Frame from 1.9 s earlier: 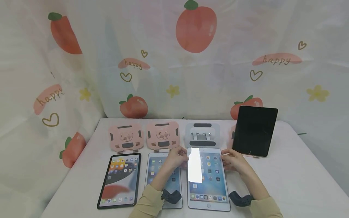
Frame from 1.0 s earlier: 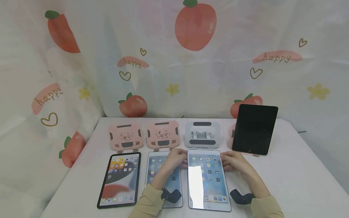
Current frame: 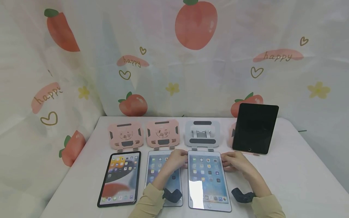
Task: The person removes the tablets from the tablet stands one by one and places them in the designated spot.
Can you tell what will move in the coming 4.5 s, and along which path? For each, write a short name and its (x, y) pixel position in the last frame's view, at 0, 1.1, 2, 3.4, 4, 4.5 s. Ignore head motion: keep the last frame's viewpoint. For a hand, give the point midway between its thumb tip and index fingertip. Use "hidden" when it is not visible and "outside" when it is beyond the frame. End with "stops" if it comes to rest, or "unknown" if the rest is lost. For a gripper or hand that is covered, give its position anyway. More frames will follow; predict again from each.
left hand: (194, 154) (205, 156) (223, 144) (240, 114) (244, 112) (245, 112)
right hand: (227, 156) (236, 148) (259, 139) (286, 114) (283, 113) (282, 114)

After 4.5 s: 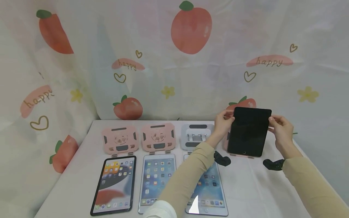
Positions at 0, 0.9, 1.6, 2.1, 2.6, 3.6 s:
black tablet with dark screen: (249, 132) (252, 132) (254, 141) (254, 154) (255, 165) (256, 179)
left hand: (240, 115) (243, 115) (242, 123) (242, 133) (240, 143) (238, 158)
right hand: (275, 116) (279, 117) (279, 123) (277, 134) (273, 144) (271, 156)

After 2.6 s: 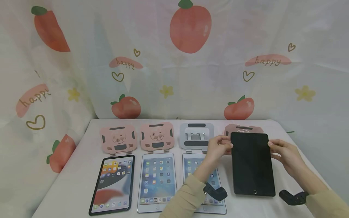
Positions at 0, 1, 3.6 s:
black tablet with dark screen: (252, 164) (254, 178) hidden
left hand: (238, 142) (236, 157) unknown
right hand: (271, 143) (268, 155) unknown

